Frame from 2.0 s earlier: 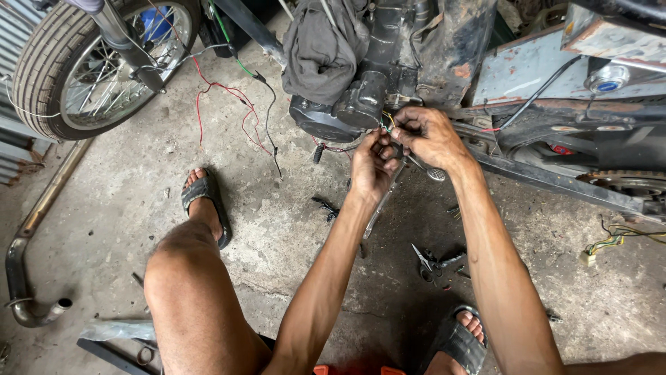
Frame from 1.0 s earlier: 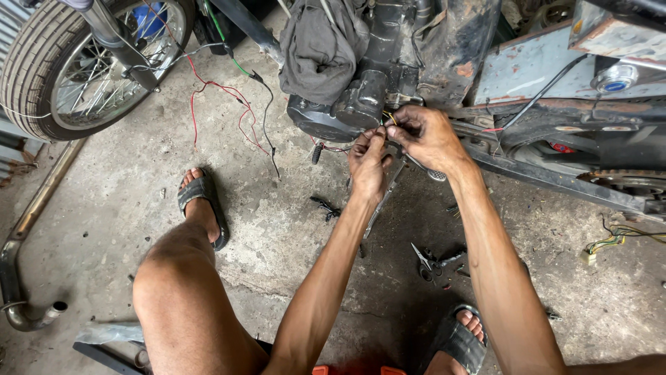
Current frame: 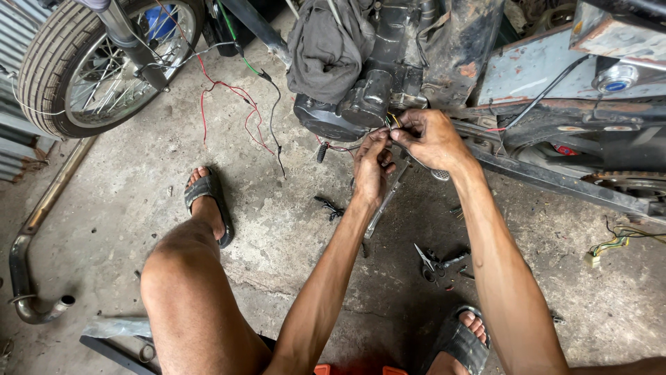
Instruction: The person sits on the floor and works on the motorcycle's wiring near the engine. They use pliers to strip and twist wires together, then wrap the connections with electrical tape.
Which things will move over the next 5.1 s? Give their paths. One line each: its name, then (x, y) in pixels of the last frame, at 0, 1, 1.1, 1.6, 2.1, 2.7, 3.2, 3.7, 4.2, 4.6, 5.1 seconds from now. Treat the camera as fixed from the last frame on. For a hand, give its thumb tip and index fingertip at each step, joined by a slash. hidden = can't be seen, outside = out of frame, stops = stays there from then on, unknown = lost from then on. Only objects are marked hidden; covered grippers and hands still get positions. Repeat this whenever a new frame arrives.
left hand: (384, 134)/(388, 133) (390, 160)/(386, 160) (385, 191)/(371, 189) (394, 139)/(398, 142) (398, 124)/(391, 126) (387, 123)/(386, 127) (398, 120)/(390, 121) (393, 121)/(389, 123) (395, 115)/(391, 126) (391, 122)/(394, 127) (387, 131)/(396, 134)
right hand: (395, 136)/(392, 133) (394, 145)/(389, 139) (398, 137)/(394, 131) (404, 123)/(402, 117) (398, 128)/(394, 119) (403, 122)/(400, 115) (399, 123)/(393, 116) (397, 123)/(394, 117) (400, 127)/(396, 120) stops

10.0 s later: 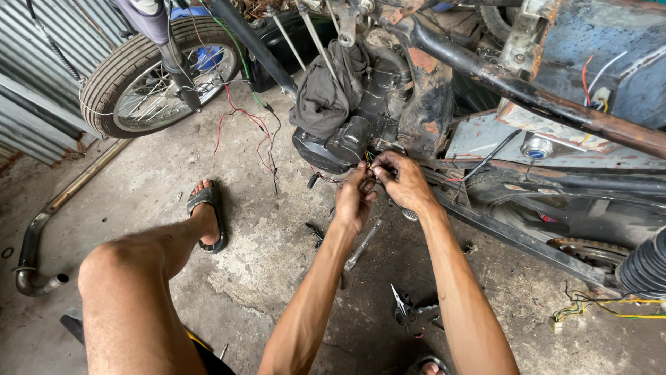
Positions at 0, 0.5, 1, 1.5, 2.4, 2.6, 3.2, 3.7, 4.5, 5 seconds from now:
bundle of thin yellow, green and black engine wires: (369, 160) (369, 160) (370, 162) (369, 162) (370, 171) (375, 175) (375, 175) (375, 175) (375, 175) (377, 164)
left hand: (363, 168)/(367, 171) (365, 167)/(365, 169) (364, 168)/(367, 173) (363, 170)/(364, 172) (361, 172)/(368, 185) (357, 196)/(357, 196) (302, 215)/(306, 225) (286, 228)/(287, 225) (304, 224)/(307, 224) (372, 159)/(371, 168)
right hand: (377, 169)/(374, 165) (372, 173)/(372, 167) (377, 172)/(374, 169) (372, 172)/(370, 170) (375, 180)/(371, 179) (367, 199)/(363, 198) (366, 218)/(364, 214) (382, 225)/(392, 221) (397, 205)/(402, 198) (417, 203)/(425, 201)

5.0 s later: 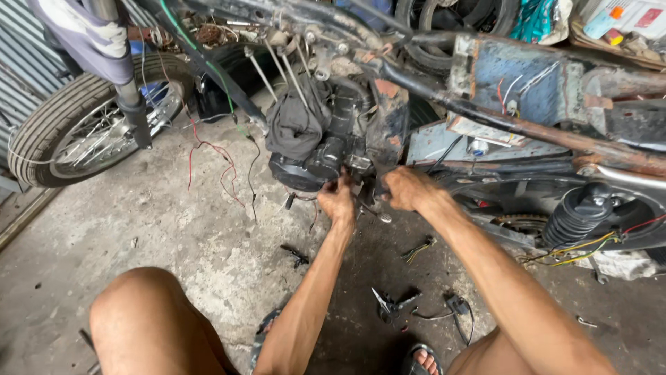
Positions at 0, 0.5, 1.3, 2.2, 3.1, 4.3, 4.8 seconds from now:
left hand: (343, 171)/(342, 179) (339, 174)/(346, 177) (333, 184)/(339, 186) (348, 170)/(348, 175) (340, 171)/(347, 172) stops
right hand: (388, 204)/(393, 201) (364, 185)/(366, 183) (347, 174)/(347, 172) (354, 166)/(351, 167) (343, 170)/(347, 166) (347, 172)/(346, 168) (344, 178)/(346, 163)

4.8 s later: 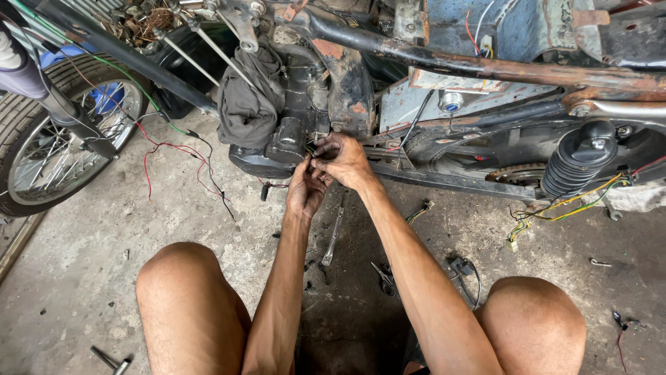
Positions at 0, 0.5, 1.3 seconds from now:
left hand: (310, 155)/(313, 158) (307, 159)/(310, 159) (309, 173)/(314, 171)

